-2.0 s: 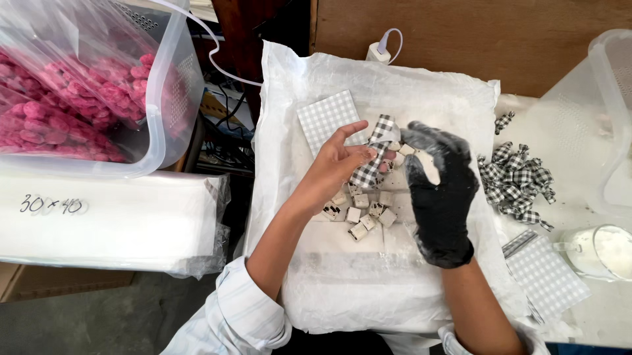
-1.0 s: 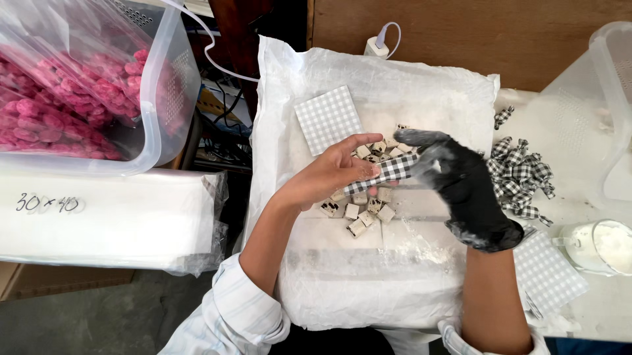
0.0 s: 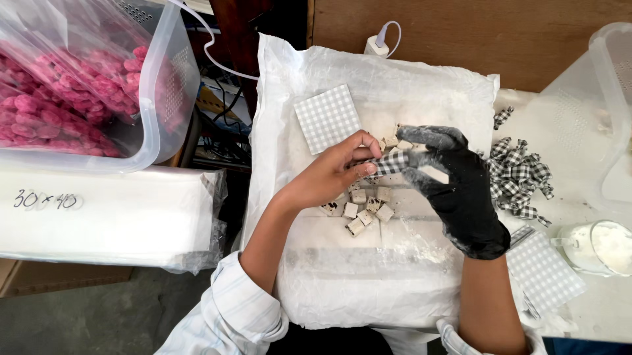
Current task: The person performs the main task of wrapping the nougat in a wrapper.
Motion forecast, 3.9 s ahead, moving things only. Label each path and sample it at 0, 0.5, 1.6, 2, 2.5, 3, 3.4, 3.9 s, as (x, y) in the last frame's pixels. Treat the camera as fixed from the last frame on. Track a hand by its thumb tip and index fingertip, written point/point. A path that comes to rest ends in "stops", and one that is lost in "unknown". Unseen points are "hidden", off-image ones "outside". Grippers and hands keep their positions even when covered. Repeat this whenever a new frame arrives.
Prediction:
nougat in black-and-white checkered wrapper: (385, 165) (368, 134) (375, 138) (376, 140) (381, 142) (373, 135) (372, 133) (383, 145)
left hand: (374, 168)/(376, 161) (360, 143)/(367, 125) (372, 146)/(370, 135) (373, 149)/(371, 138) (382, 154)/(374, 142) (374, 142)/(376, 144) (370, 140)/(374, 142) (386, 156)/(376, 142)
right hand: (393, 169)/(418, 132) (373, 169)/(394, 143) (394, 158)/(406, 144) (406, 156)/(425, 154) (395, 154)/(408, 128) (378, 166)/(394, 149) (371, 165)/(390, 147) (375, 162)/(397, 145)

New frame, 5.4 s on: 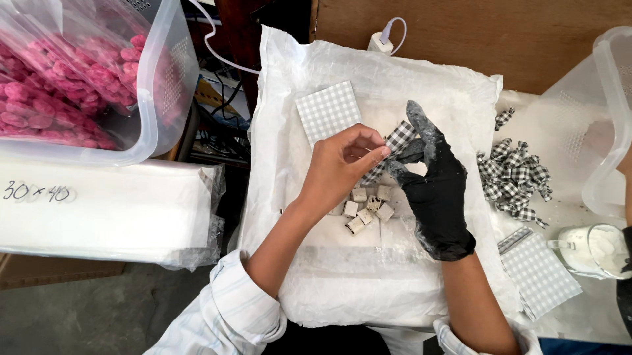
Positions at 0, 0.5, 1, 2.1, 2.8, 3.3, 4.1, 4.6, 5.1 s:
left hand: (389, 151)/(384, 143) (396, 164)/(397, 142) (389, 156)/(394, 147) (390, 159)/(395, 148) (393, 164)/(398, 148) (388, 165)/(398, 153) (388, 154)/(392, 140) (387, 154)/(391, 140) (383, 153)/(386, 139)
right hand: (382, 157)/(407, 133) (385, 157)/(416, 125) (416, 148)/(417, 125) (414, 151)/(404, 146) (405, 162)/(408, 152) (405, 164)/(406, 151) (398, 154)/(410, 137) (402, 153)/(417, 131) (404, 154)/(421, 129)

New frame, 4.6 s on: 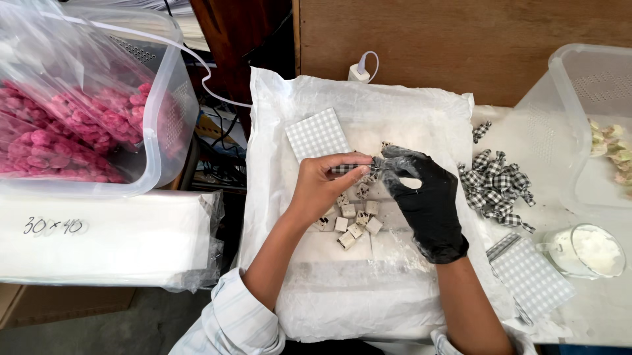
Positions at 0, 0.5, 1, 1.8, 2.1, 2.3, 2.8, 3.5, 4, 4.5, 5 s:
nougat in black-and-white checkered wrapper: (367, 168) (366, 166) (367, 170) (369, 174) (366, 174) (366, 176) (370, 174) (365, 177) (365, 179) (368, 181) (367, 186)
left hand: (367, 174)/(369, 160) (364, 172)/(366, 160) (366, 175)/(369, 161) (370, 178)/(372, 164) (371, 180)/(374, 168) (372, 183)/(375, 171) (368, 177)/(370, 165) (368, 185)/(372, 172) (370, 188)/(373, 178) (372, 189)/(375, 179) (369, 191)/(378, 183)
right hand: (382, 171)/(393, 151) (382, 172)/(395, 149) (382, 171)/(394, 155) (381, 178)/(386, 159) (380, 172)/(373, 169) (380, 180)/(385, 167) (389, 170)/(389, 155) (378, 192)/(383, 177) (384, 187)/(382, 182) (383, 186)/(386, 181) (392, 198)/(389, 176)

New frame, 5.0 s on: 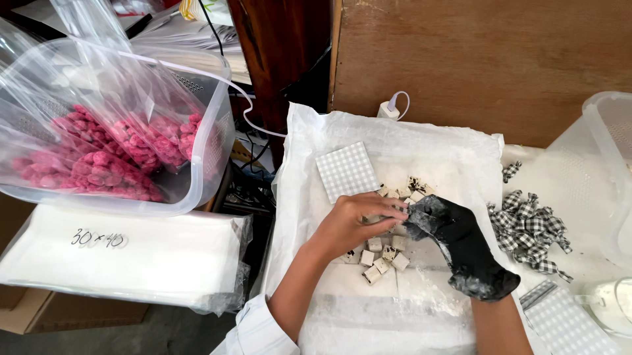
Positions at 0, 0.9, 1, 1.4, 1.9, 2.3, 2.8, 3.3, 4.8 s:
nougat in black-and-white checkered wrapper: (395, 218) (399, 217) (398, 212) (391, 210) (393, 212) (389, 207) stops
left hand: (397, 224)/(406, 216) (405, 228)/(414, 212) (404, 227)/(412, 199) (400, 218)/(401, 209) (401, 223)/(401, 216) (396, 215)/(395, 208) (396, 216)/(395, 208) (400, 216)/(398, 201) (401, 215)/(400, 202)
right hand: (419, 232)/(416, 209) (414, 228)/(416, 205) (413, 229)/(415, 206) (409, 228)/(413, 204) (404, 234)/(410, 211) (407, 213)/(413, 204) (412, 216)/(420, 206) (423, 205)/(432, 193) (406, 204)/(412, 195)

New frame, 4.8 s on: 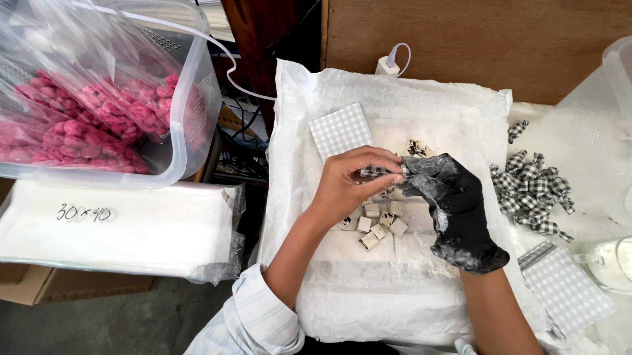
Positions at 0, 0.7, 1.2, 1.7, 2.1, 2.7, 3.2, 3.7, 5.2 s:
nougat in black-and-white checkered wrapper: (393, 172) (392, 174) (396, 181) (399, 186) (397, 180) (386, 164) (398, 174) (393, 170) (397, 175)
left hand: (400, 183)/(400, 168) (399, 179)/(401, 171) (402, 190)/(402, 185) (402, 199)/(402, 194) (403, 197)/(405, 157) (397, 176)/(394, 162) (404, 193)/(400, 168) (400, 183)/(394, 163) (403, 188)/(397, 159)
right hand: (406, 170)/(413, 160) (408, 173)/(414, 155) (406, 191)/(407, 174) (416, 200)/(416, 184) (413, 198)/(420, 187) (415, 173)/(416, 166) (409, 183)/(410, 183) (420, 178)/(424, 180) (405, 178)/(408, 160)

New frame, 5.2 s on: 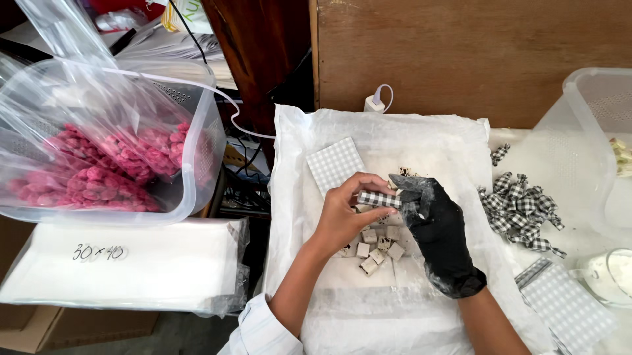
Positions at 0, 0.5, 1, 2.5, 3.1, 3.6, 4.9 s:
left hand: (394, 212)/(386, 185) (393, 213)/(390, 195) (396, 216)/(397, 205) (394, 211)/(389, 186) (393, 210)/(389, 191) (393, 215)/(390, 191) (407, 221)/(405, 196)
right hand: (396, 203)/(396, 185) (396, 201)/(396, 187) (405, 212)/(405, 186) (407, 204)/(413, 193) (401, 210)/(404, 192) (402, 205)/(406, 180) (400, 210)/(401, 185)

